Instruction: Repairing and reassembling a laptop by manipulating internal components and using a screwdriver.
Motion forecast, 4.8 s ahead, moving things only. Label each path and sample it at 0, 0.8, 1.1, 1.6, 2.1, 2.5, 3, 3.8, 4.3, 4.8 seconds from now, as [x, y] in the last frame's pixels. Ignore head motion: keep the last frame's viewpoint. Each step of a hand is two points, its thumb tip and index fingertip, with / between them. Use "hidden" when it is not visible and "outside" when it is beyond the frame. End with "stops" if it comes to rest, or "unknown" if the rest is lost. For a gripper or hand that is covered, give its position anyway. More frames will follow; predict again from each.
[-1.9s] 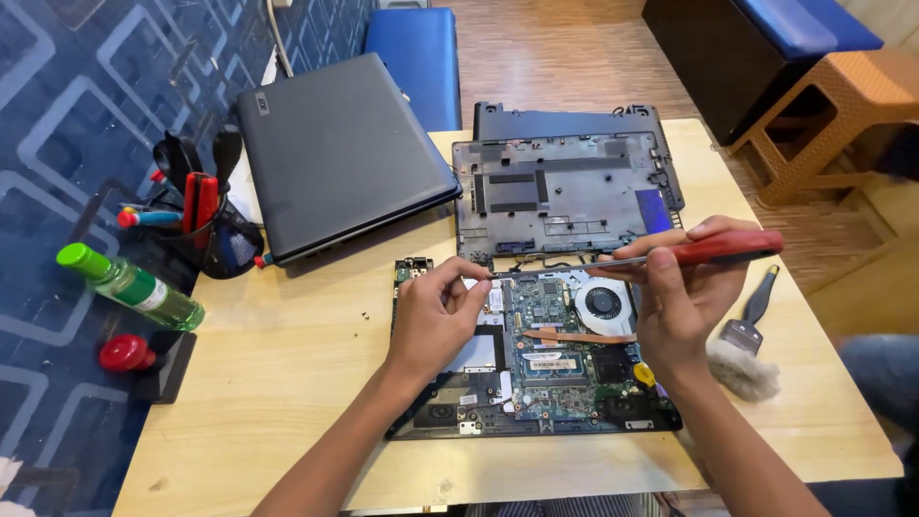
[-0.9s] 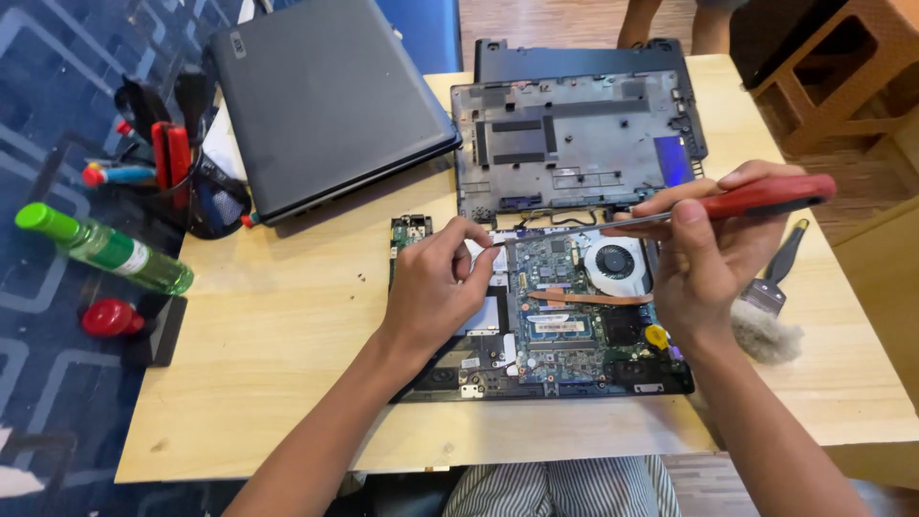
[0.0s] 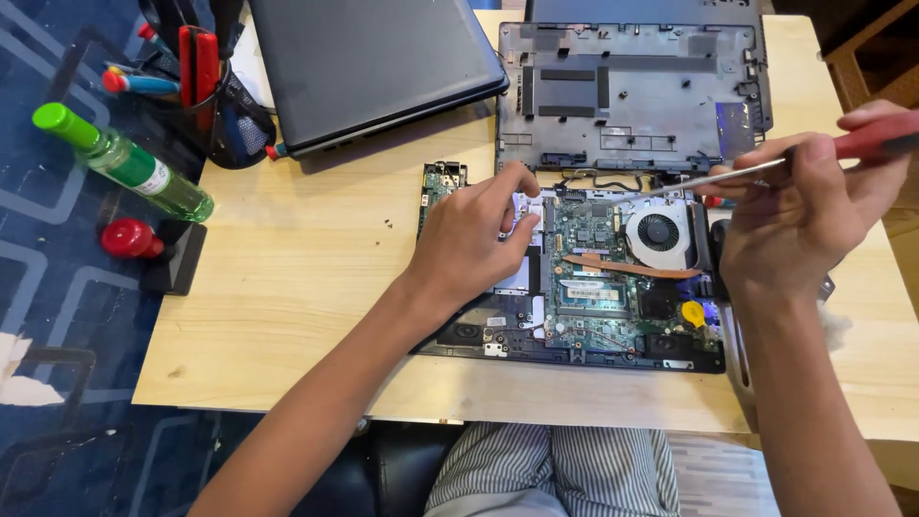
long red-handled screwdriver: [790, 161] [746, 177] [759, 215] [751, 215] [742, 251] [698, 267] [736, 229] [686, 287] [691, 292] [712, 312]
tiny screw: [616, 203] [589, 331] [583, 345] [577, 339] [573, 344] [575, 343] [573, 342] hidden hidden hidden
left hand: [532, 221]/[529, 199] [564, 339]/[589, 265] [568, 337]/[589, 272] [566, 334]/[584, 278] [566, 337]/[587, 274] [566, 340]/[590, 280] [566, 344]/[594, 300] [610, 341]/[616, 325] [616, 361]/[623, 337] [615, 351]/[627, 348]
right hand: [808, 137]/[847, 120] [712, 188]/[729, 134] [723, 230]/[751, 177] [714, 229]/[741, 177] [705, 264]/[745, 201] [649, 267]/[733, 206] [679, 220]/[736, 179] [617, 282]/[708, 271] [645, 327]/[683, 301] [646, 342]/[699, 318]

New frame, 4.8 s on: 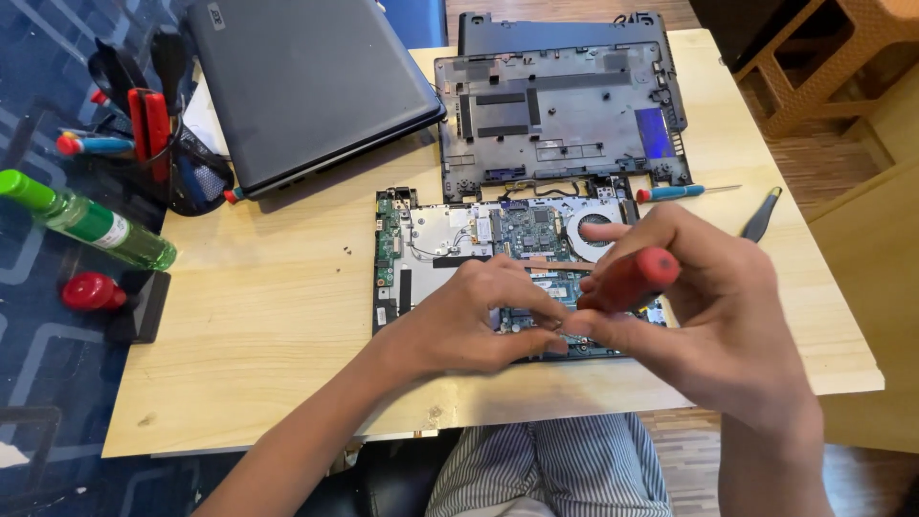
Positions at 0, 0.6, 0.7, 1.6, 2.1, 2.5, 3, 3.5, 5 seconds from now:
long red-handled screwdriver: [620, 287] [607, 288] [603, 270] [609, 264] [599, 284] [692, 258] [631, 240] [669, 241] [660, 274]
tiny screw: [337, 270] [337, 270] [337, 270] [337, 270] [337, 270] hidden hidden hidden [478, 220]
left hand: [563, 341]/[573, 336] [566, 337]/[553, 347] [559, 334]/[572, 329] [550, 346]/[554, 327] [553, 346]/[563, 339] [341, 246]/[358, 230] [336, 275]/[340, 271] [458, 231]/[460, 251] [471, 213]/[482, 228]
right hand: [571, 322]/[612, 295] [538, 327]/[594, 288] [560, 325]/[571, 254] [543, 295]/[590, 272] [536, 308]/[605, 286] [735, 229]/[710, 233] [646, 215]/[679, 219] [705, 226]/[705, 235] [670, 269]/[711, 267]

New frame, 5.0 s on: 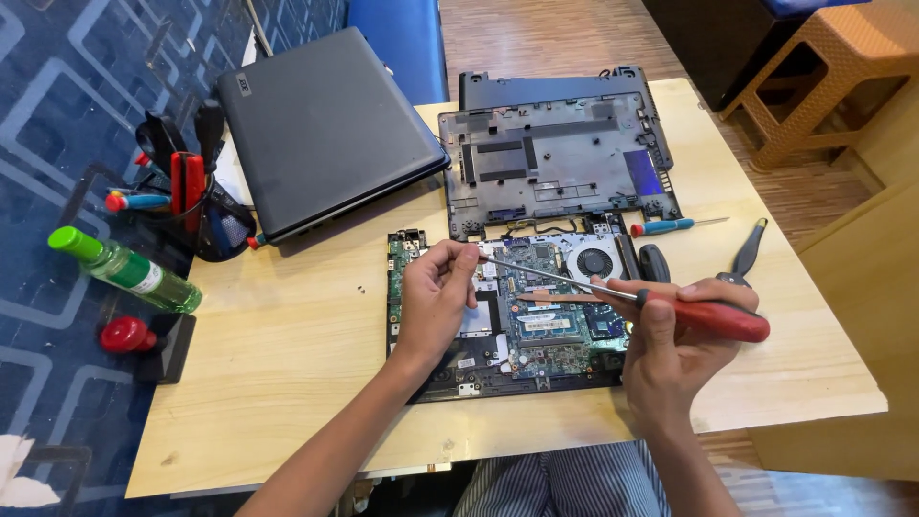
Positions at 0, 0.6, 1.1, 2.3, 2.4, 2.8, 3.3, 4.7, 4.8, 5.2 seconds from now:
long red-handled screwdriver: [649, 302] [650, 301] [661, 303] [673, 302] [674, 300] [701, 281] [656, 299] [632, 304] stops
tiny screw: [481, 256] [475, 252] [481, 265] [506, 270] [502, 267] [544, 307] [487, 362] [476, 363] stops
left hand: [475, 250]/[486, 263] [469, 247]/[487, 263] [477, 255]/[484, 280] [489, 262]/[501, 276] [488, 261]/[504, 270] [484, 261]/[498, 262] [505, 345]/[520, 322] [498, 366]/[523, 326] stops
right hand: [657, 297]/[694, 294] [668, 299]/[699, 295] [678, 297]/[705, 297] [692, 293]/[714, 294] [694, 295]/[715, 294] [726, 265]/[739, 255] [665, 265]/[688, 254] [640, 279]/[660, 263] [639, 281]/[659, 262] [631, 282]/[658, 263]

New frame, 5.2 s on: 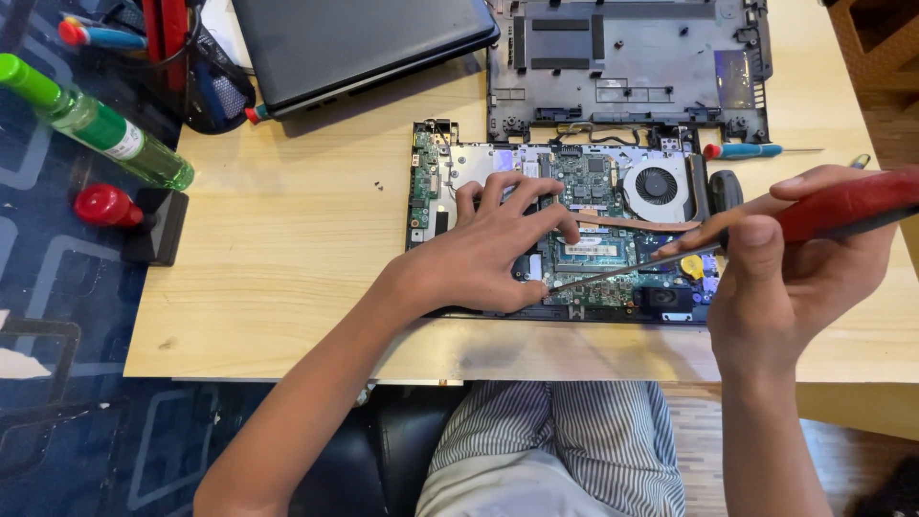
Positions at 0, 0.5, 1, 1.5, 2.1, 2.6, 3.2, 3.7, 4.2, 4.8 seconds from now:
long red-handled screwdriver: [729, 240] [699, 287] [635, 241] [677, 214] [697, 247] [687, 252] [683, 302] [684, 292] [688, 291] [740, 254]
left hand: [534, 292]/[569, 251] [538, 292]/[570, 253] [571, 295]/[595, 272] [566, 280]/[583, 257] [538, 295]/[564, 275] [540, 292]/[565, 276] [538, 294]/[562, 281] stops
right hand: [753, 209]/[786, 189] [662, 293]/[700, 253] [551, 236]/[626, 241] [631, 233]/[653, 182] [689, 243]/[716, 199] [679, 250]/[705, 213] [683, 322]/[705, 269] [686, 308]/[712, 260] [688, 305]/[706, 258] [757, 256]/[779, 209]

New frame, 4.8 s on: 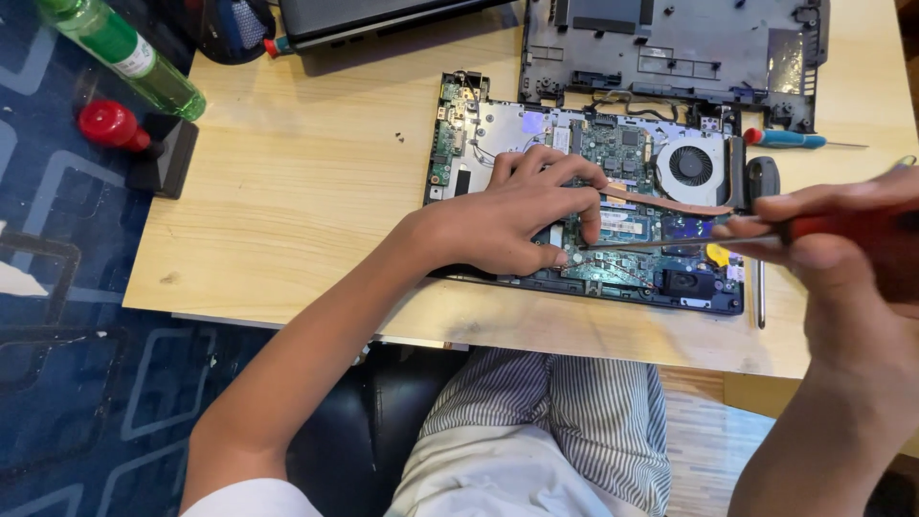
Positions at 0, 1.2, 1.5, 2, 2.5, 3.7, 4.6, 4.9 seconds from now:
long red-handled screwdriver: [790, 233] [769, 229] [770, 231] [867, 164] [866, 143] [875, 172] [854, 181] [856, 181]
left hand: [558, 261]/[581, 249] [555, 258]/[579, 243] [549, 255]/[579, 240] [600, 225]/[595, 227] [611, 176]/[612, 168] [611, 147]/[602, 172] [606, 135]/[595, 179] [607, 135]/[594, 181]
right hand: [810, 236]/[841, 188] [780, 226]/[812, 186] [779, 228]/[814, 191] [917, 144]/[917, 132] outside outside [908, 175]/[908, 172] [911, 179]/[918, 161]

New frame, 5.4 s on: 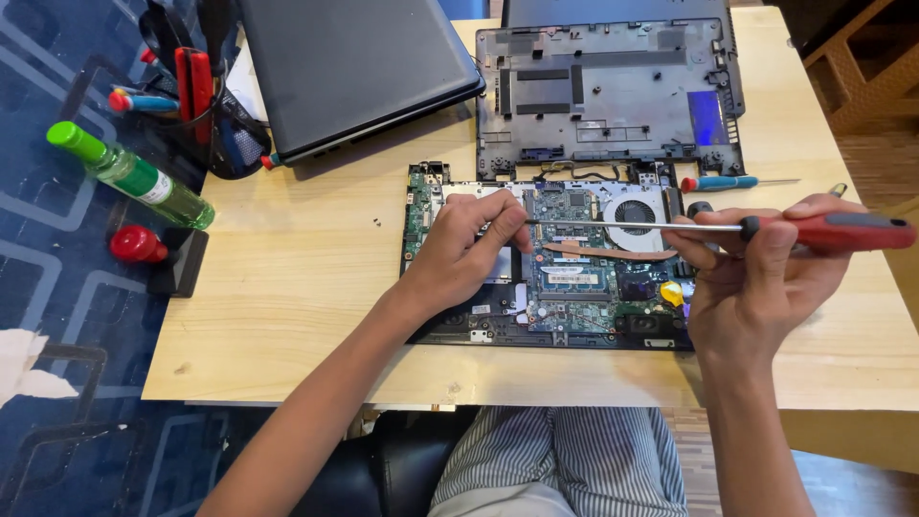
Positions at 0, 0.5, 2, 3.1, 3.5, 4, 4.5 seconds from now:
long red-handled screwdriver: [748, 228] [769, 225] [669, 279] [668, 271] [671, 272] [670, 270] [635, 255]
tiny screw: [530, 221] [547, 240] [524, 319] [518, 318] [520, 319] [522, 319] [529, 316]
left hand: [526, 212]/[529, 245] [519, 209]/[527, 226] [523, 315]/[545, 289] [518, 319]/[538, 297] [521, 319]/[538, 297] [519, 319]/[537, 297] [534, 327]/[548, 298]
right hand: [779, 222]/[788, 211] [807, 211]/[817, 203] [651, 282]/[688, 242] [660, 263]/[687, 235] [664, 264]/[694, 238] [659, 261]/[691, 234] [591, 254]/[631, 234]

